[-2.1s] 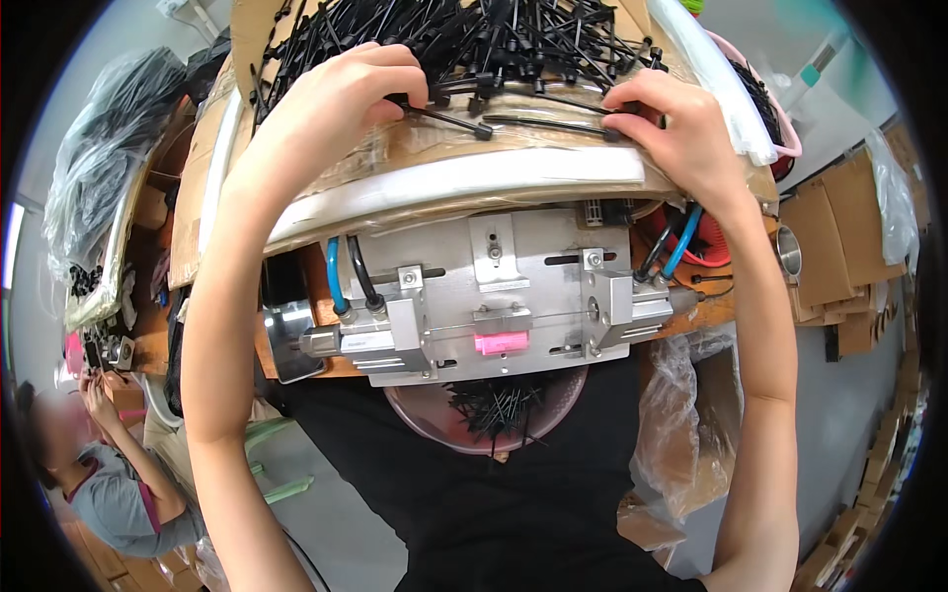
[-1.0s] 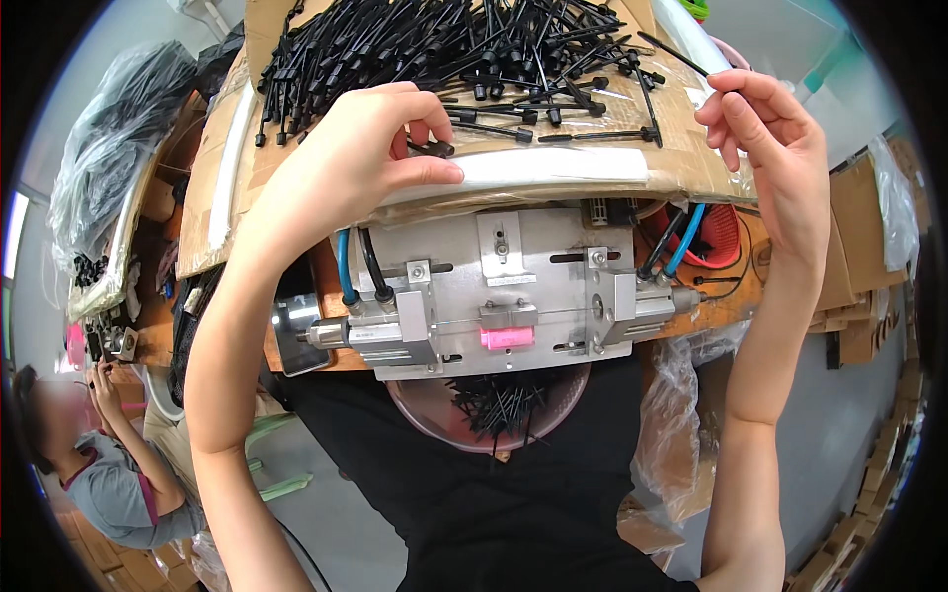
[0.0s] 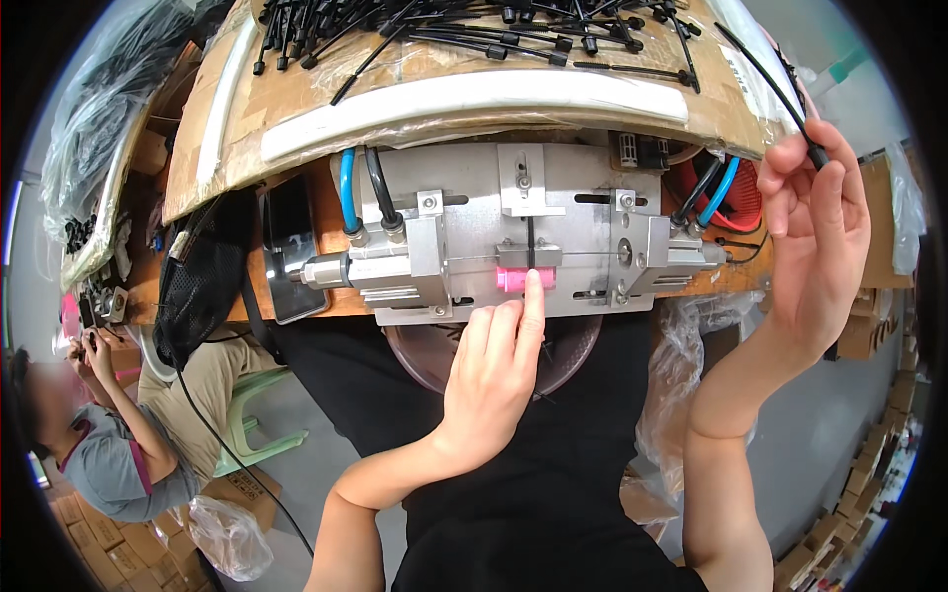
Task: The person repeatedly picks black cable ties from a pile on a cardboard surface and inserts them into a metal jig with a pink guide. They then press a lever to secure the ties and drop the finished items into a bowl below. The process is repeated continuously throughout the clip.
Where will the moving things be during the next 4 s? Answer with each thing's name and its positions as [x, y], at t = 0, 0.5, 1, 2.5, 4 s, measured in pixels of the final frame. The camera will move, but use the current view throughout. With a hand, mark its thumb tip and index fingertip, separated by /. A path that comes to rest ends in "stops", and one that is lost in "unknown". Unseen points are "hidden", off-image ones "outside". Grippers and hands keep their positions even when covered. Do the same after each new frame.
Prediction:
black plastic wand: [773, 92] [634, 198] [531, 275] hidden hidden
black plastic wand: hidden hidden [494, 54] [528, 269] hidden
black plastic wand: [634, 70] [634, 70] [634, 70] [532, 284] hidden
black plastic wand: hidden hidden hidden [494, 45] [542, 72]
left hand: [518, 336]/[532, 274] [532, 325]/[544, 240] [537, 67]/[492, 63] [476, 357]/[463, 274] [560, 78]/[516, 57]
right hand: [836, 172]/[796, 107] [601, 334]/[627, 265] [526, 342]/[528, 279] [530, 344]/[534, 297] [601, 23]/[592, 17]

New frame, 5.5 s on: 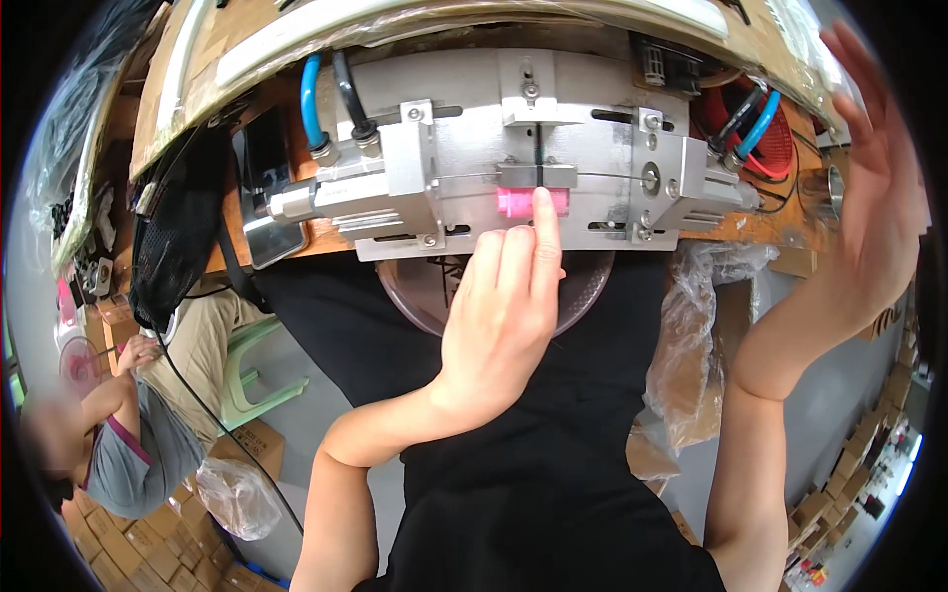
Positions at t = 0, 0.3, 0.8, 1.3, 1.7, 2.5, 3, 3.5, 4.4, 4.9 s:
black plastic wand: [538, 166] [570, 159] [385, 272] [273, 303] [325, 319] [446, 334] [441, 317] hidden hidden hidden
black plastic wand: hidden [829, 132] [545, 200] [542, 201] [542, 201] [542, 201] [542, 201] [542, 201] hidden hidden
black plastic wand: hidden hidden hidden hidden hidden [572, 338] [592, 371] [602, 339] [542, 179] [554, 201]
left hand: [530, 268]/[540, 189] [553, 270]/[558, 199] [464, 347]/[381, 279] [350, 366]/[236, 315] [337, 415]/[277, 317] [410, 419]/[400, 394] [414, 382]/[410, 369] [552, 431]/[553, 415] [525, 281]/[551, 196] [513, 140]/[573, 57]

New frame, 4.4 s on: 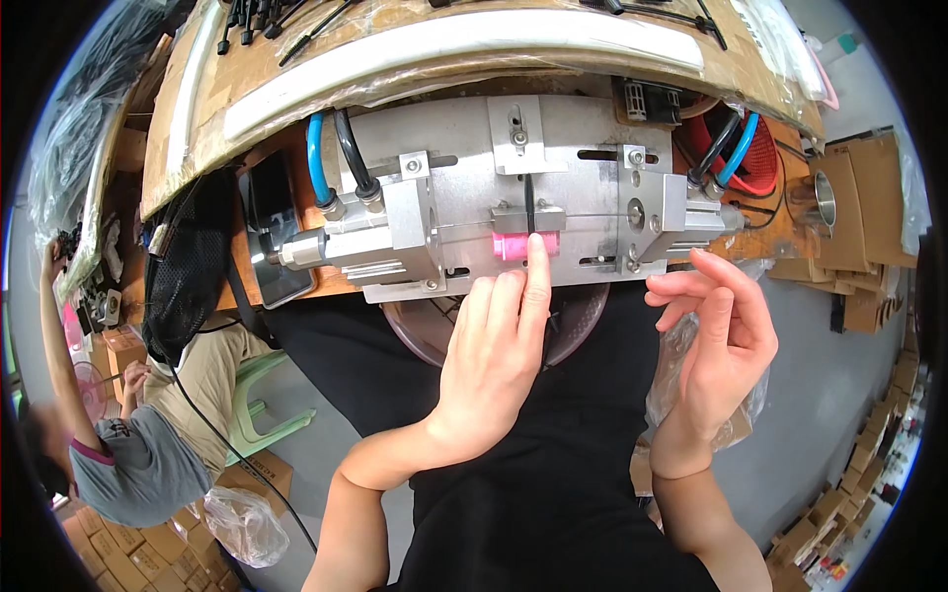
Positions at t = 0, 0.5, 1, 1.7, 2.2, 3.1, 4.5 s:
black plastic wand: [529, 219] [535, 246] hidden hidden hidden hidden hidden
black plastic wand: hidden hidden hidden [405, 14] [821, 26] hidden hidden
black plastic wand: hidden [641, 3] [641, 3] [641, 3] [641, 3] [641, 3] [582, 240]
left hand: [519, 314]/[538, 235] [496, 190]/[546, 109] outside [363, 19]/outside [354, 14]/outside [456, 30]/outside [535, 148]/[551, 39]
right hand: [710, 286]/[690, 246] [714, 171]/[716, 151] outside [449, 30]/[445, 15] unknown

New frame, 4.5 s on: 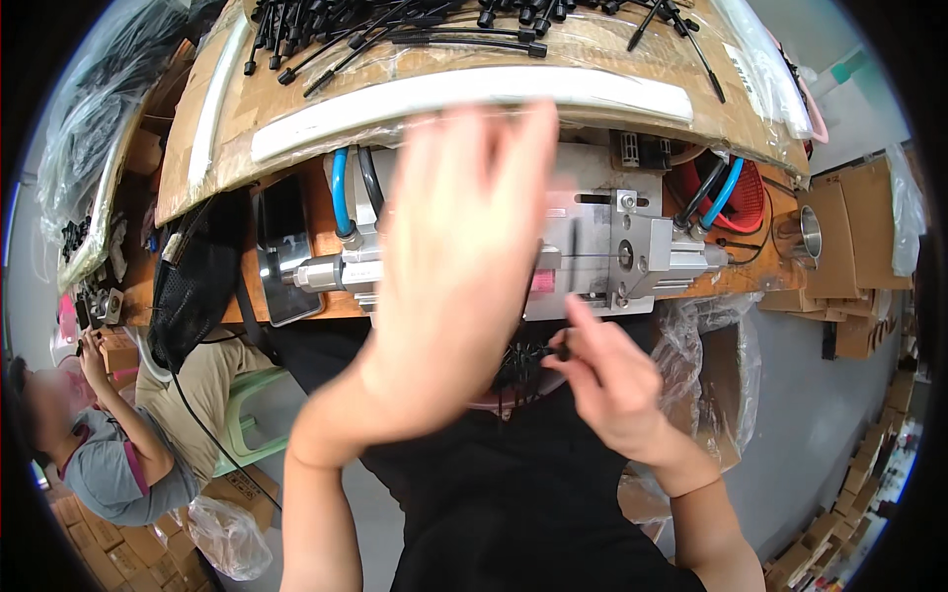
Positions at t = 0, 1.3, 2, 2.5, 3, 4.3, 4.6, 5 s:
black plastic wand: [474, 43] [474, 43] [502, 189] [513, 271] hidden hidden hidden hidden
black plastic wand: hidden hidden hidden hidden hidden [521, 259] [534, 290] hidden
black plastic wand: hidden hidden hidden hidden hidden [801, 91] [564, 284] [527, 276]
black plastic wand: hidden hidden hidden hidden hidden [360, 47] [360, 47] [381, 49]
left hand: [533, 198]/[553, 100] [507, 350]/[526, 283] [578, 68]/[536, 46] [508, 356]/[520, 291] [517, 307]/[546, 221] [503, 345]/[524, 275] [386, 199]/[395, 142] [349, 53]/[370, 27]
right hand: [556, 355]/[568, 294] outside [524, 350]/[527, 295] [563, 351]/[577, 295] [623, 278]/[639, 230] [819, 189]/[811, 155] [549, 349]/[564, 293] [520, 347]/[524, 286]

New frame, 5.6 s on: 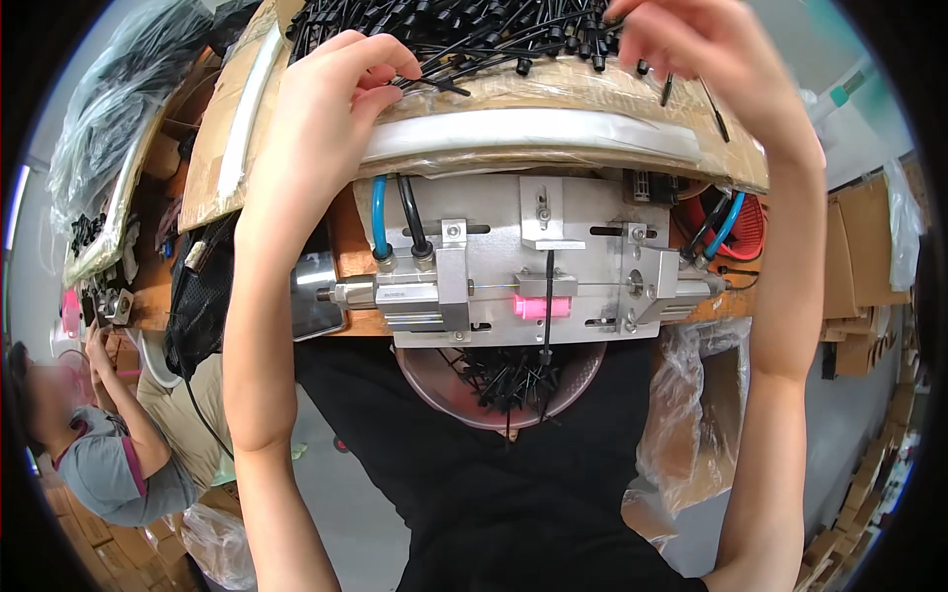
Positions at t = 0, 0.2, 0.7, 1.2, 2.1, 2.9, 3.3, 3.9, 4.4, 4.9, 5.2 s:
black plastic wand: [430, 81] [397, 116] [545, 287] [551, 326] hidden hidden hidden hidden hidden hidden hidden
black plastic wand: hidden hidden [818, 142] [562, 304] hidden hidden hidden hidden hidden hidden hidden
black plastic wand: hidden hidden hidden hidden hidden [547, 311] [538, 300] [514, 284] stops
black plastic wand: hidden hidden hidden hidden hidden [387, 81] [414, 91] [653, 193] hidden hidden hidden
left hand: [390, 88]/[406, 69] [371, 144]/[399, 119] [526, 364]/[548, 300] [510, 379]/[504, 304] [319, 170]/[328, 128] [344, 91]/[366, 56] [356, 131]/[375, 91] [545, 209]/[556, 139] [401, 79]/[405, 58] [485, 40]/[489, 27] [530, 70]/[539, 54]

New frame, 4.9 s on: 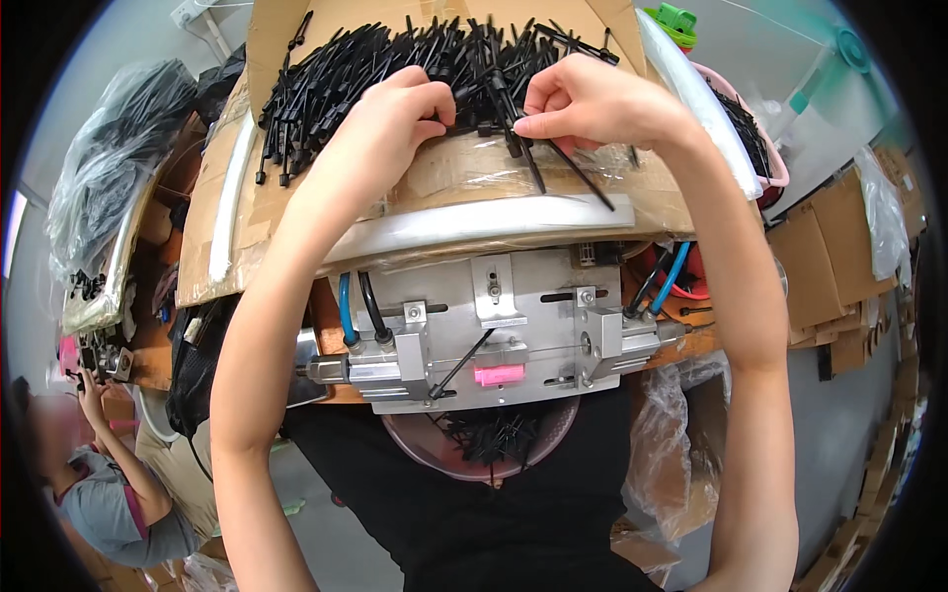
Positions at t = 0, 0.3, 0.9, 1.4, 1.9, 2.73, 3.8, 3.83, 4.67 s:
black plastic wand: hidden [471, 142] [444, 303] [502, 377] [505, 350] hidden hidden hidden hidden
black plastic wand: hidden [562, 74] [708, 99] [716, 207] [748, 234] [506, 366] hidden hidden hidden
black plastic wand: hidden hidden hidden hidden hidden hidden [580, 385] [571, 368] hidden
left hand: [436, 124]/[438, 111] [475, 155]/[481, 137] [431, 392]/[444, 317] [475, 432]/[502, 391] [499, 421]/[506, 367] [374, 206]/[395, 191] [484, 401]/[498, 330] [481, 357]/[497, 288] [488, 433]/[505, 381]
right hand: [520, 128]/[550, 134] [572, 93]/[584, 79] [747, 140]/[719, 112] [755, 297]/[741, 247] [754, 336]/[759, 289] [511, 416]/[508, 369] [578, 405]/[592, 367] [560, 411]/[574, 371] [522, 127]/[533, 111]

